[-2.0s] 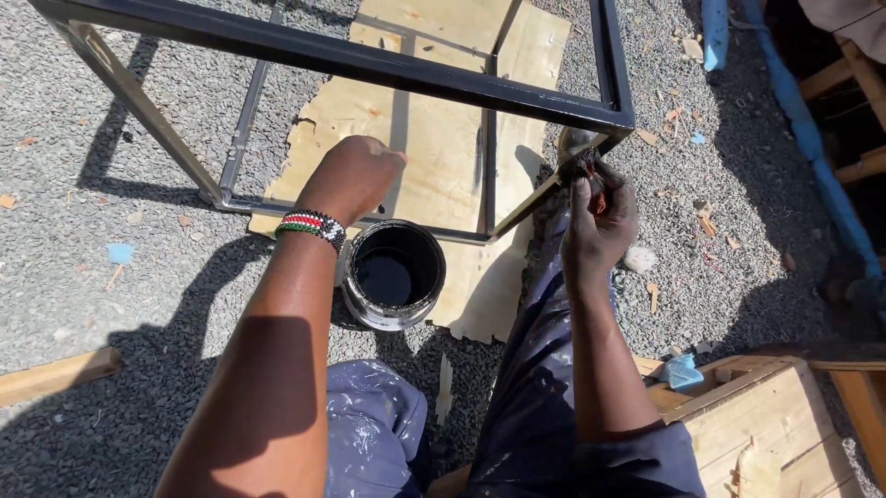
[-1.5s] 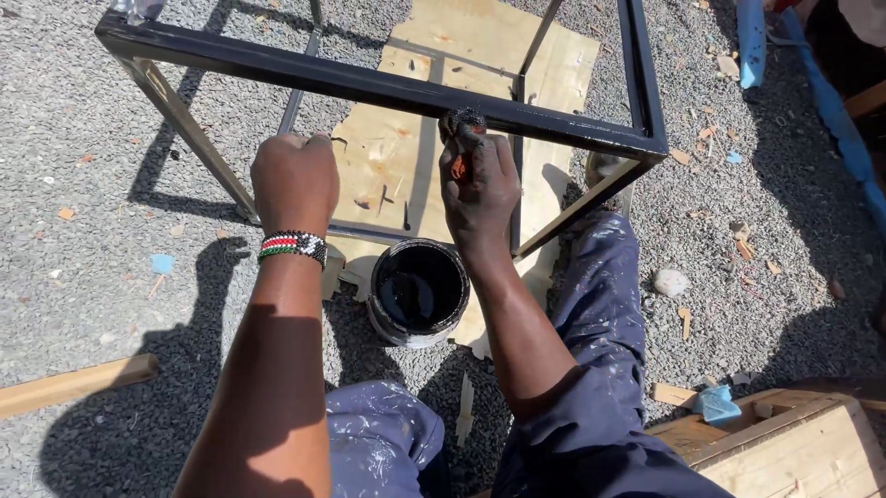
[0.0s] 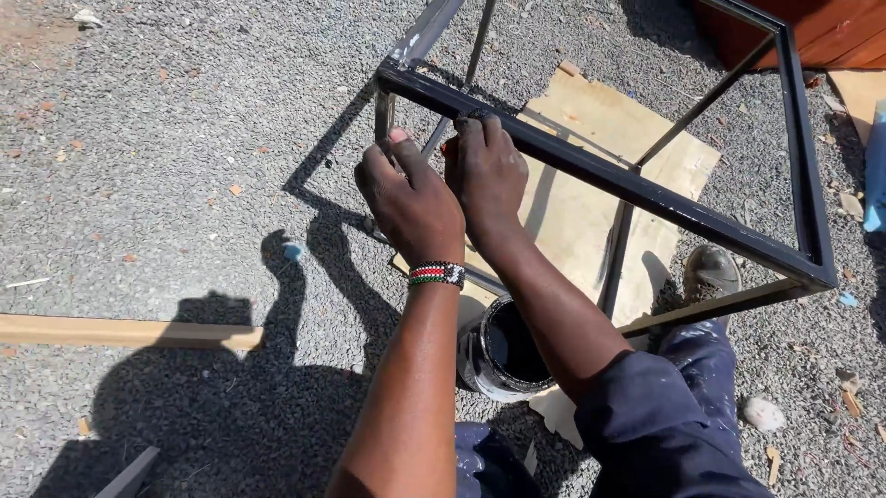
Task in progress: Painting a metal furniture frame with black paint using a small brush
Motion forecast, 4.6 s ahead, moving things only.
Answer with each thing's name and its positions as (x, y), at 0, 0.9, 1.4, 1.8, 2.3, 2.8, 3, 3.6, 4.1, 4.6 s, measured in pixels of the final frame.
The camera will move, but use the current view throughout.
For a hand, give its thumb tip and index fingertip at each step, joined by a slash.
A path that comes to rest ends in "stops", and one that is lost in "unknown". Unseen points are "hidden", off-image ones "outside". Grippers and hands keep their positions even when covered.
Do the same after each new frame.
small round paintbrush with orange handle: (458, 136) (590, 159) outside (817, 250) (778, 238) (501, 111) (420, 77) (386, 65) (547, 289) (616, 404)
left hand: (391, 130)/(396, 148) (486, 192)/(469, 215) (710, 330)/(682, 338) (661, 318)/(641, 325) (622, 246)/(605, 258) (426, 149)/(427, 147) (404, 144)/(417, 158) (360, 141)/(377, 154) (444, 162)/(445, 167) (576, 236)/(560, 257)
right hand: (460, 136)/(467, 134) (596, 179)/(605, 177) outside (809, 252)/(801, 243) (774, 241)/(769, 236) (512, 112)/(512, 114) (433, 70)/(424, 74) (393, 67)/(408, 62) (547, 296)/(556, 266) (619, 404)/(623, 400)

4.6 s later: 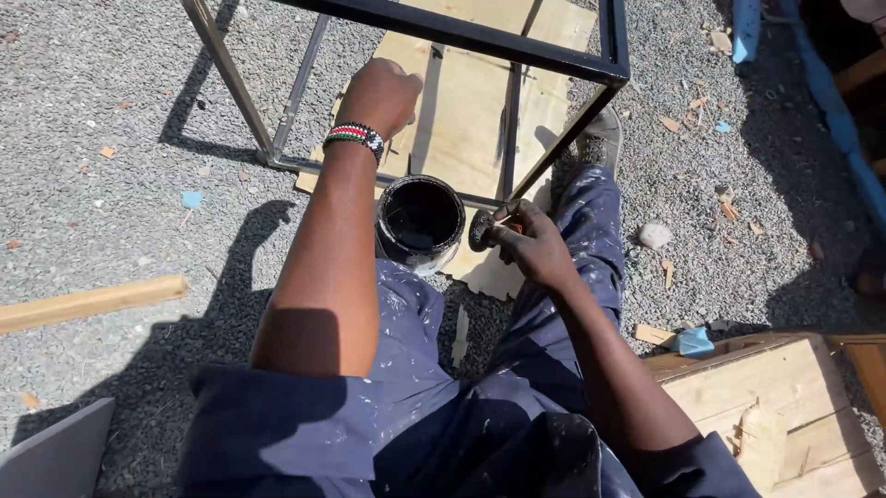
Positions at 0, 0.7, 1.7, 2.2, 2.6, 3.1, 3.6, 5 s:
small round paintbrush with orange handle: (491, 227) hidden (584, 153) (586, 107) (547, 180) (539, 175) (582, 100) (521, 209)
left hand: (413, 83)/(402, 105) (406, 181)/(395, 197) (501, 169)/(504, 175) (478, 155)/(483, 164) (524, 189)/(535, 187) (534, 175)/(535, 165) (591, 90)/(579, 97) (506, 231)/(517, 217)

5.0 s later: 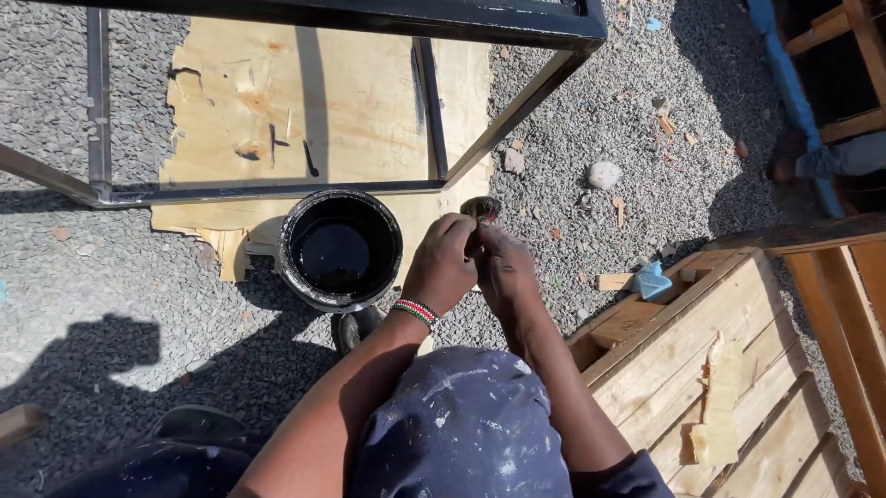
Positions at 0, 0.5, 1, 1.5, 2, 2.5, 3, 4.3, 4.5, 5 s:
small round paintbrush with orange handle: (480, 216) (606, 95) (450, 215) (353, 236) (366, 256) (376, 248) (364, 256) (427, 216) (400, 203) (243, 223)
open can of black paint: (341, 250) (341, 250) (341, 250) (350, 243) (349, 245) (338, 247) (341, 245) (353, 244) (326, 240) (184, 285)
left hand: (467, 247)/(476, 227) (459, 209)/(463, 181) (275, 190)/(278, 174) (309, 209)/(307, 209) (311, 216)/(310, 214) (291, 224)/(296, 226) (290, 222)/(297, 224) (289, 212)/(302, 228) (249, 210)/(263, 227) (75, 240)/(114, 280)
right hand: (479, 236)/(469, 233) (584, 102)/(602, 93) (444, 215)/(451, 210) (353, 241)/(349, 226) (370, 229)/(371, 232) (382, 252)/(373, 237) (358, 241)/(357, 242) (434, 213)/(431, 209) (404, 201)/(398, 195) (256, 214)/(248, 206)

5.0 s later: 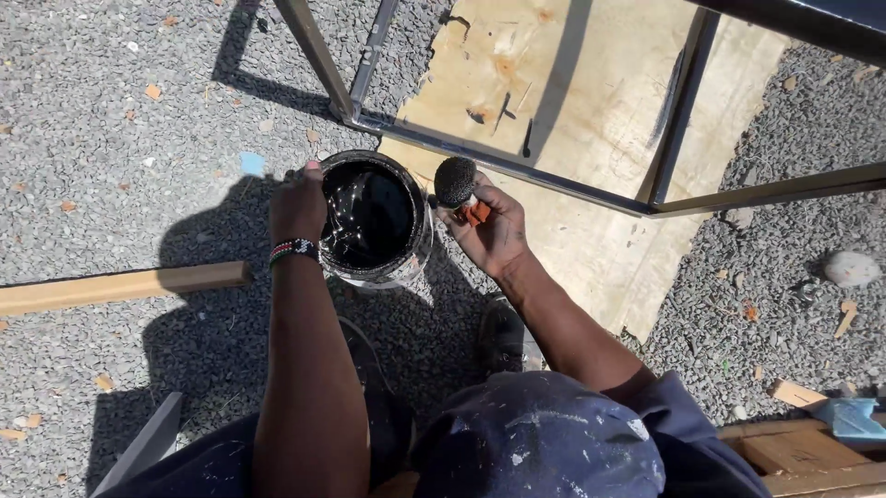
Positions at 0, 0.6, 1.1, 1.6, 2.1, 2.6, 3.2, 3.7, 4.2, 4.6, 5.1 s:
small round paintbrush with orange handle: (461, 192) (635, 235) (622, 237) (623, 208) (627, 213) (584, 197) (513, 163) (608, 223) (583, 226) (625, 241) (529, 197)
open can of black paint: (370, 220) (342, 220) stops
left hand: (312, 151)/(323, 195) (567, 263)/(551, 254) (550, 240)/(539, 236) (556, 235)/(551, 231) (551, 220)/(548, 218) (503, 197)/(505, 195) (464, 191)/(465, 186) (549, 219)/(548, 216) (560, 230)/(561, 229) (540, 222)/(543, 220) (484, 202)/(488, 199)
right hand: (476, 188)/(472, 177) (633, 235)/(643, 238) (623, 238)/(630, 244) (620, 221)/(621, 214) (616, 222)/(612, 221) (582, 210)/(589, 200) (497, 177)/(497, 177) (618, 227)/(613, 230) (583, 223)/(583, 224) (620, 239)/(620, 238) (531, 197)/(538, 197)

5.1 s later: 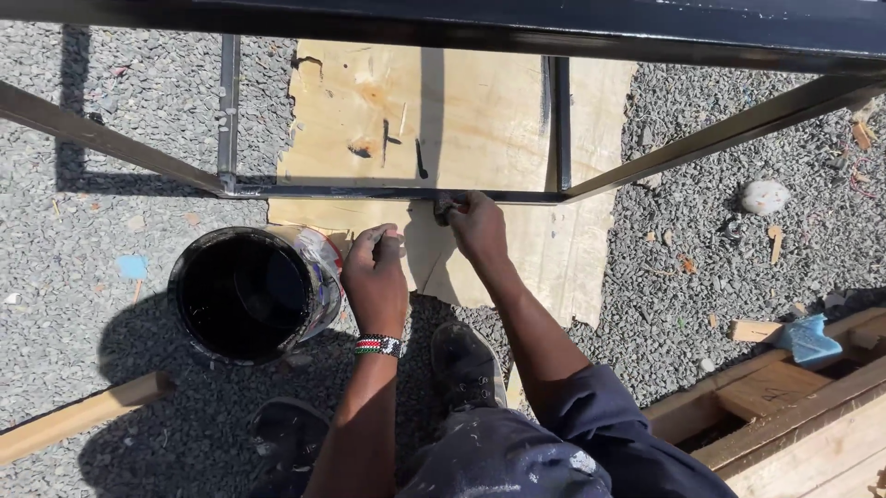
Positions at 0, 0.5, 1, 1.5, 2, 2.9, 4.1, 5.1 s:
small round paintbrush with orange handle: (447, 209) (410, 184) (456, 183) (498, 182) (337, 184) (381, 191) (431, 217) (252, 342)
left hand: (391, 237)/(396, 231) (374, 261)/(381, 255) (415, 257)/(424, 255) (397, 255)/(380, 241) (389, 251)/(361, 240) (381, 256)/(382, 245) (382, 274)/(388, 267) (123, 332)/(168, 305)
right hand: (448, 209)/(457, 206) (407, 198)/(412, 197) (503, 180)/(503, 180) (497, 172)/(508, 178) (340, 189)/(342, 182) (383, 195)/(390, 192) (433, 215)/(430, 219) (248, 352)/(238, 316)

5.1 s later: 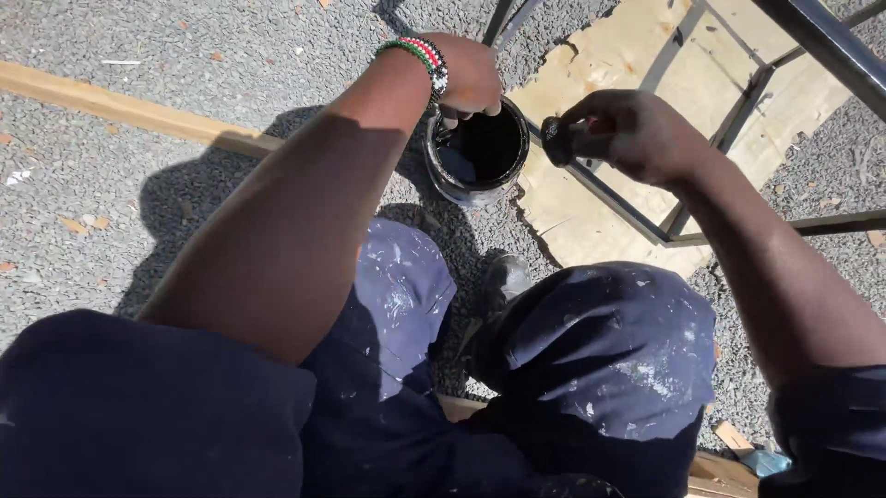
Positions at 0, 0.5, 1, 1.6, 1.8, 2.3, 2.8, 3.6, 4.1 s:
small round paintbrush with orange handle: (565, 138) hidden hidden (458, 170) (456, 154) (462, 168) (466, 166) (455, 161) (458, 161)
left hand: (490, 87)/(496, 97) (438, 89)/(438, 102) (445, 75)/(439, 92) (444, 68)/(438, 95) stops
right hand: (569, 139)/(565, 121) (472, 148)/(472, 151) (469, 143)/(483, 138) (459, 152)/(464, 155) (461, 150)/(463, 143) (463, 184)/(465, 167) (456, 154)/(458, 157) (452, 154)/(454, 153) (460, 151)/(458, 152)

